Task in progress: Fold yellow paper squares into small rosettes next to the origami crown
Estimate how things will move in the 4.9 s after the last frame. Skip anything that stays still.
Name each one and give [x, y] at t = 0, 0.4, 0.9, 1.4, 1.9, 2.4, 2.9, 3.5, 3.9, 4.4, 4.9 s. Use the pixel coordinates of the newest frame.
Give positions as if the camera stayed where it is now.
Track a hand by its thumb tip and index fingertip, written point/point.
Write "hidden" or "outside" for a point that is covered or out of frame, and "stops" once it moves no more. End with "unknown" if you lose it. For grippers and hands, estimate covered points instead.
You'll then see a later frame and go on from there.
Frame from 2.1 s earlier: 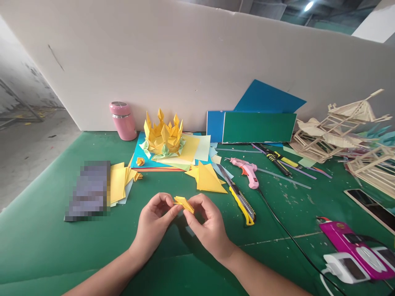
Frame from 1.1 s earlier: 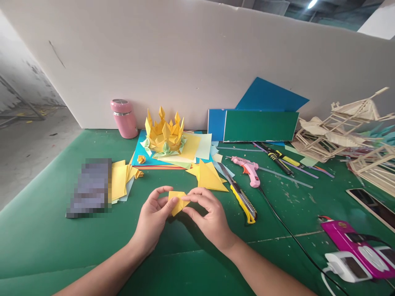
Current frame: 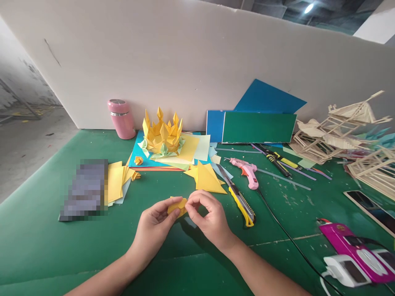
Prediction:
small folded yellow paper: [178, 207] [176, 208] [178, 211] [177, 213] [175, 213] [176, 208] [185, 205] [183, 206] [180, 206] [185, 207] [187, 208]
left hand: [185, 209]/[182, 200] [186, 210]/[182, 201] [186, 211]/[183, 206] [185, 212]/[184, 208] [184, 208]/[180, 204] [182, 204]/[175, 192] [185, 205]/[177, 193] [181, 202]/[180, 200] [181, 202]/[179, 201] [189, 212]/[184, 202] [189, 213]/[186, 202]
right hand: [188, 204]/[188, 212] [188, 205]/[187, 213] [188, 206]/[190, 215] [187, 208]/[191, 215] [186, 208]/[185, 204] [188, 204]/[182, 203] [193, 200]/[194, 199] [190, 204]/[179, 208] [185, 209]/[176, 209] [186, 207]/[186, 213] [186, 208]/[187, 215]

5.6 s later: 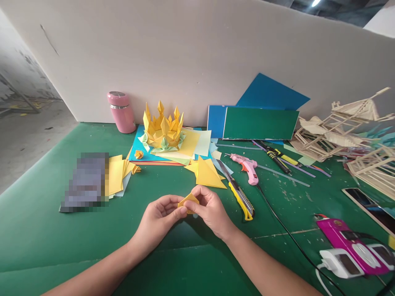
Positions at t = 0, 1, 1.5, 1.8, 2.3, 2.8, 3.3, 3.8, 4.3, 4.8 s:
small folded yellow paper: [188, 203] [178, 196] [182, 197] [182, 198] [181, 199] [179, 196] [179, 195] [179, 195] [178, 199] [177, 199]
left hand: [191, 206]/[187, 204] [182, 195]/[184, 195] [189, 204]/[186, 202] [188, 204]/[185, 205] [186, 202]/[182, 202] [184, 199]/[181, 197] [184, 198]/[182, 193] [185, 198]/[184, 195] [186, 202]/[183, 199] [185, 202]/[183, 201]
right hand: [182, 203]/[194, 204] [185, 201]/[183, 204] [189, 201]/[190, 207] [189, 202]/[189, 207] [185, 201]/[188, 202] [188, 198]/[191, 198] [190, 196]/[189, 196] [189, 196]/[191, 202] [188, 199]/[190, 204] [187, 200]/[190, 204]

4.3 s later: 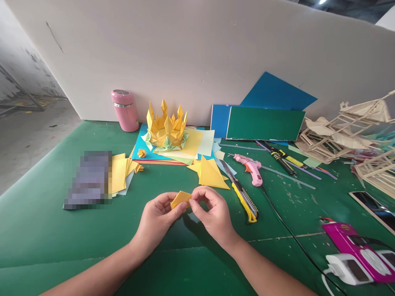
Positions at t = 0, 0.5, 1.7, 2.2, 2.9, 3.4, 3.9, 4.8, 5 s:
left hand: [190, 202]/[186, 199] [188, 202]/[186, 201] [190, 202]/[184, 207] [183, 199]/[169, 196] [186, 201]/[171, 205] [186, 202]/[179, 200] [190, 202]/[186, 203] [182, 198]/[179, 201] [182, 198]/[179, 201]
right hand: [192, 199]/[193, 204] [191, 200]/[194, 204] [192, 200]/[194, 210] [190, 205]/[194, 208] [186, 211]/[192, 209] [182, 213]/[188, 214] [180, 218]/[194, 210] [189, 201]/[188, 202] [187, 205]/[186, 203]

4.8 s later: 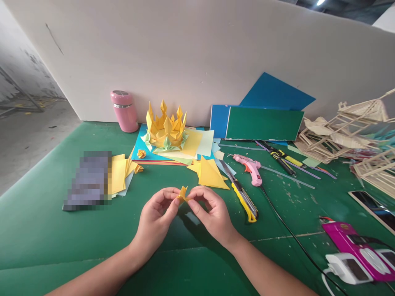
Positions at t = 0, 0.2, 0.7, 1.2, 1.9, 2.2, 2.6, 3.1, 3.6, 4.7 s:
small folded yellow paper: [183, 195] [184, 196] [183, 198] [182, 199] [180, 201] [186, 212] [189, 217] [190, 217] [193, 219] [189, 205]
left hand: [182, 198]/[179, 201] [182, 199]/[179, 202] [186, 202]/[181, 204] [186, 201]/[181, 203] [186, 202]/[183, 201] [189, 207]/[182, 201] [194, 212]/[181, 207] [193, 210]/[184, 205] [195, 218]/[190, 209] [192, 209]/[187, 207]
right hand: [189, 201]/[188, 202] [187, 206]/[186, 203] [189, 201]/[190, 202] [188, 199]/[186, 195] [189, 199]/[191, 208] [192, 200]/[190, 206] [190, 207]/[192, 211] [191, 206]/[195, 212] [193, 205]/[198, 213] [195, 205]/[201, 210]

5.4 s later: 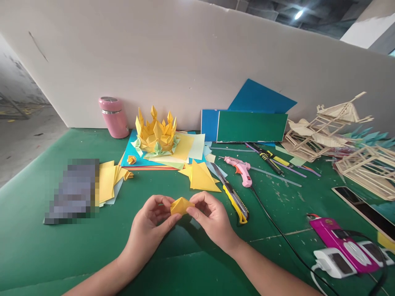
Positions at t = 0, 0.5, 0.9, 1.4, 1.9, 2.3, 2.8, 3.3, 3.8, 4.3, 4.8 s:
small folded yellow paper: [181, 206] [183, 208] [186, 208] [186, 212] [185, 215] [185, 215] [184, 220] [179, 231] [177, 221] [180, 216] [175, 211]
left hand: [179, 214]/[170, 209] [176, 214]/[175, 214] [181, 219]/[183, 211] [178, 219]/[177, 213] [179, 217]/[178, 218] [182, 216]/[180, 218] [185, 214]/[178, 225] [185, 216]/[176, 229] [184, 215]/[177, 218] [187, 218]/[181, 215] [178, 204]/[173, 206]
right hand: [187, 207]/[191, 209] [182, 214]/[186, 214] [182, 213]/[187, 215] [181, 214]/[182, 212] [178, 219]/[190, 224] [184, 215]/[194, 224] [184, 214]/[198, 227] [180, 228]/[199, 235] [182, 220]/[200, 234] [186, 216]/[197, 237] [175, 231]/[191, 227]

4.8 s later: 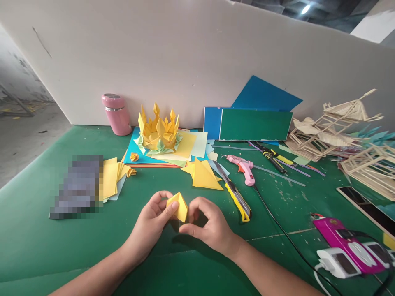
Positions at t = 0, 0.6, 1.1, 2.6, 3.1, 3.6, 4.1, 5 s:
small folded yellow paper: [178, 207] [181, 205] [180, 206] [182, 208] [182, 210] [181, 210] [184, 214] [184, 216]
left hand: [181, 200]/[176, 202] [182, 205]/[182, 202] [180, 203]/[184, 204] [181, 209]/[188, 209] [183, 212]/[189, 210] [188, 214]/[186, 210] stops
right hand: [178, 227]/[194, 223] [192, 210]/[182, 213] [186, 215]/[180, 214] [185, 206]/[190, 216] [184, 208]/[190, 217] [185, 210]/[190, 211] [186, 209]/[200, 227] [188, 212]/[200, 229]

